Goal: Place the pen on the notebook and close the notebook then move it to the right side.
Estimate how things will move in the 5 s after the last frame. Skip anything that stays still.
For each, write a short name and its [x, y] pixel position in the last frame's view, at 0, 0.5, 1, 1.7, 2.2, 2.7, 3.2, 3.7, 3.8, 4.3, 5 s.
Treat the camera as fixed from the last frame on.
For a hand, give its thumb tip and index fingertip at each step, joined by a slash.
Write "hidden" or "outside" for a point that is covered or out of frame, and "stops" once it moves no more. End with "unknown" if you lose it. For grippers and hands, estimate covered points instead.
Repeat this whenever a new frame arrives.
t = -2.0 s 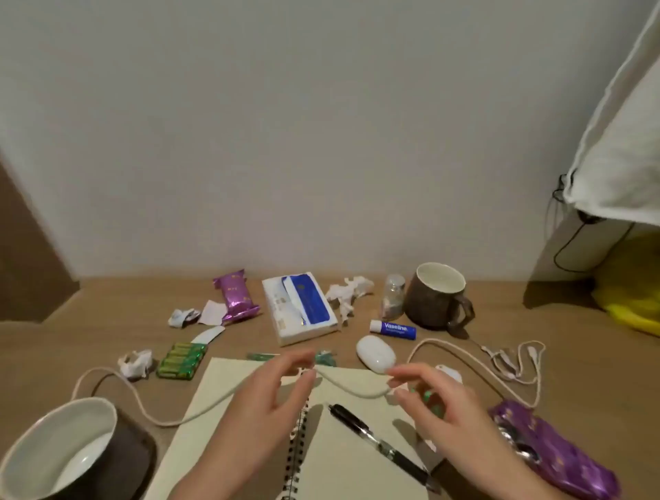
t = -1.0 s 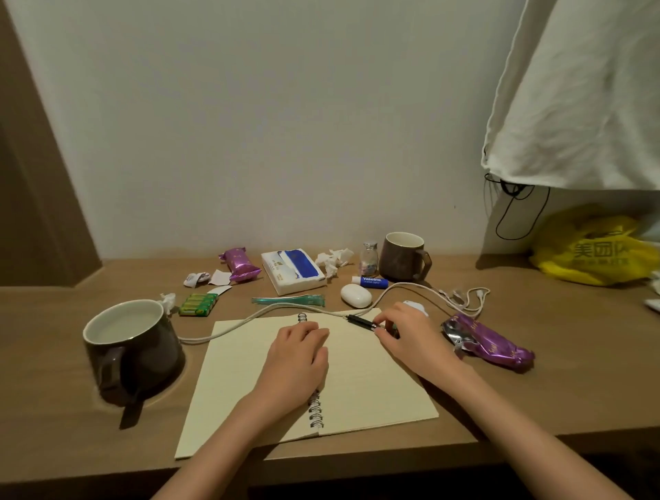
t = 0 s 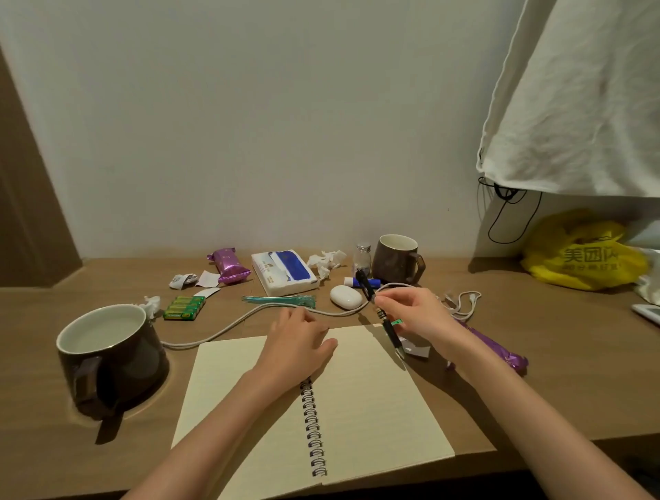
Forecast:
black pen: [383, 315] [350, 326] [339, 343] [353, 354] [378, 352] [377, 350] [377, 355] [370, 356] [369, 357] hidden hidden
spiral notebook with tan cover: [308, 397] [308, 398] [308, 400] [308, 400] [308, 400] [308, 400] [307, 398] [292, 397] [292, 397] [313, 388] [320, 385]
left hand: [337, 334]/[330, 322] [326, 324]/[332, 318] [318, 319]/[319, 329] [318, 320]/[320, 320] [319, 321]/[321, 321] [296, 425]/[299, 372] [205, 472]/[202, 382] [256, 403]/[149, 338] [264, 393]/[174, 331] [341, 430]/[359, 364] [305, 389]/[301, 344]
right hand: [376, 296]/[370, 293] [342, 311]/[338, 306] [328, 323]/[329, 310] [340, 339]/[342, 315] [364, 336]/[364, 312] [360, 356]/[357, 329] [359, 367]/[356, 341] [370, 351]/[364, 330] [374, 350]/[370, 326] [389, 347]/[376, 332] [339, 383]/[365, 341]

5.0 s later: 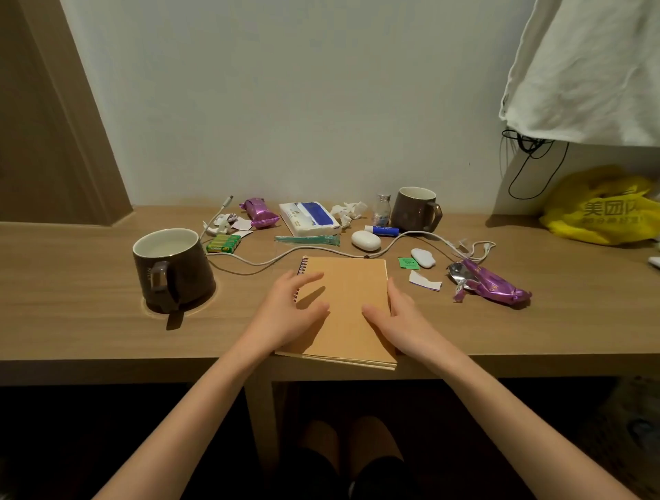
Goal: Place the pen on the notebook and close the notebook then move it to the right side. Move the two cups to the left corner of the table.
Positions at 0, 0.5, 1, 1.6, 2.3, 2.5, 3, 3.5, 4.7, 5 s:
spiral notebook with tan cover: [341, 308] [350, 295] [398, 251] [542, 229] [538, 252] [535, 249] [540, 238] [517, 225] [509, 213] [509, 213]
left hand: [330, 301]/[327, 267] [331, 274]/[313, 257] [392, 230]/[358, 204] [482, 244]/[479, 226] [484, 264]/[474, 253] [484, 262]/[473, 251] [481, 254]/[470, 246] [475, 253]/[467, 249] [393, 265]/[398, 255] [392, 264]/[399, 251]
right hand: [359, 300]/[382, 271] [390, 283]/[389, 261] [436, 240]/[445, 220] [576, 224]/[584, 219] [562, 242]/[568, 245] [562, 242]/[566, 239] [518, 266]/[527, 254] [503, 253]/[508, 242] [433, 202]/[430, 215] [433, 202]/[426, 210]

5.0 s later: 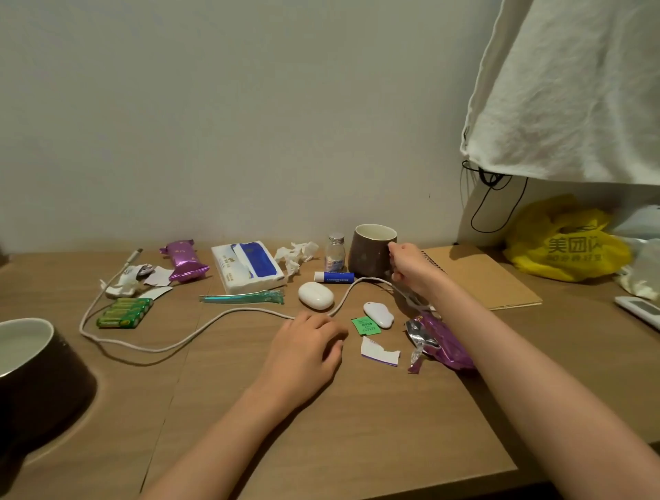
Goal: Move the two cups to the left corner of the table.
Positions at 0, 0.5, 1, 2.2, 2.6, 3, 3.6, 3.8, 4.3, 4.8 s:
brown mug with white inside: [372, 252] [366, 216] [175, 199] [24, 259] [25, 252] [20, 246] [28, 243] [27, 243] [26, 233] [26, 233]
left hand: [346, 335]/[353, 315] [349, 291]/[318, 227] [164, 223]/[132, 163] [5, 271]/outside [1, 266]/outside [12, 272]/outside [24, 270]/outside [18, 267]/outside outside outside
right hand: [392, 244]/[385, 255] [398, 203]/[389, 215] [227, 179]/[218, 207] [58, 241]/[55, 250] [55, 234]/[48, 244] [48, 227]/[41, 237] [51, 223]/[47, 238] [46, 224]/[62, 232] [42, 219]/[42, 212] outside

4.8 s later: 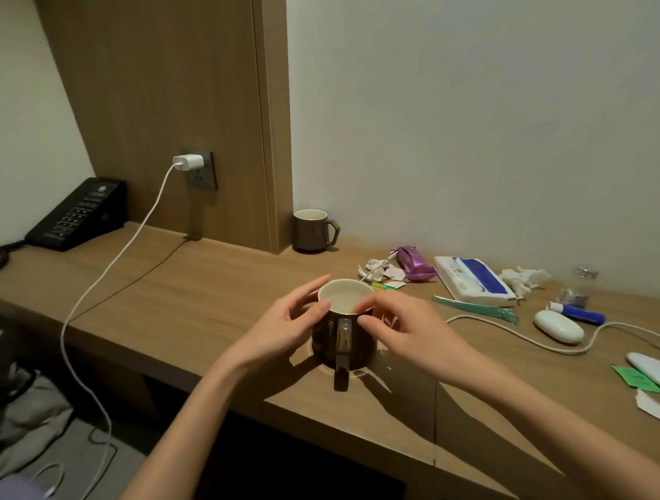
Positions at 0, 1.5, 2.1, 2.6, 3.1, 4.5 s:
brown mug with white inside: [344, 323] [309, 263] [298, 247] [293, 245] stops
left hand: [331, 301]/[335, 271] [311, 273]/[286, 229] [303, 251]/[282, 225] [297, 251]/[277, 226] [293, 249]/[273, 225] [382, 245]/[390, 227]
right hand: [357, 314]/[348, 308] [339, 253]/[344, 268] [318, 231]/[320, 237] [312, 231]/[307, 239] [337, 227]/[341, 217] [468, 248]/[452, 241]

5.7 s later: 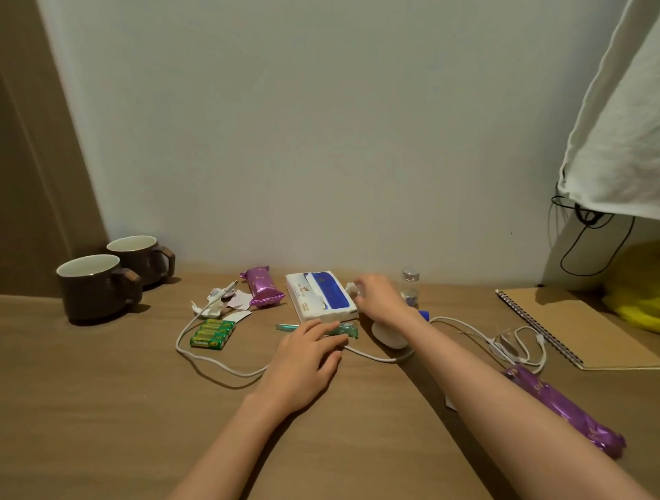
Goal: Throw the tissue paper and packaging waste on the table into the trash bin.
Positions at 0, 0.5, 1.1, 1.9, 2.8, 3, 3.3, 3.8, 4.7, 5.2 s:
large crumpled white tissue: [354, 290] [345, 267] [329, 287] [315, 257] outside outside outside outside stops
small crumpled white tissue: [209, 307] [209, 307] [206, 305] [183, 255] outside outside outside hidden hidden hidden
left hand: [342, 347]/[350, 327] [288, 298]/[293, 277] [226, 294]/[219, 279] [192, 241]/[193, 226] outside outside outside outside [187, 311]/[191, 292] [214, 291]/[216, 274]
right hand: [360, 293]/[355, 287] [356, 258]/[351, 256] [341, 273]/[334, 270] [326, 246]/[322, 239] outside outside outside outside [261, 316]/[248, 307] [239, 283]/[236, 277]

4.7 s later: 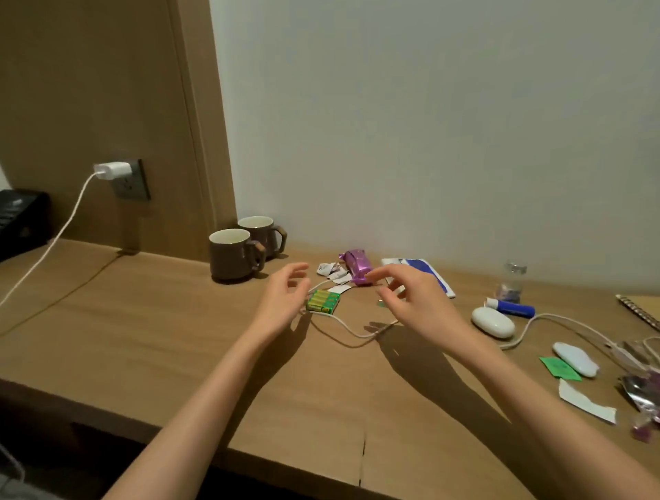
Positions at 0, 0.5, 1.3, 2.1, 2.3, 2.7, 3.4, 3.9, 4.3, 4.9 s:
crumpled printed white wrapper: [329, 269] [329, 269] [307, 264] [303, 242] [294, 232] [217, 276] outside outside hidden hidden
square white paper scrap: [341, 277] [341, 277] [340, 281] [334, 265] [330, 252] [279, 270] outside outside hidden hidden
left hand: [309, 277]/[310, 262] [320, 267]/[321, 252] [308, 264]/[307, 254] [303, 246]/[303, 236] [292, 239]/[292, 227] [219, 291]/[218, 262] outside outside outside [338, 444]/[354, 406]
right hand: [377, 286]/[365, 277] [346, 260]/[342, 255] [337, 273]/[334, 261] [334, 248]/[333, 248] [337, 238]/[333, 237] [297, 268]/[298, 262] outside outside outside [423, 464]/[399, 423]

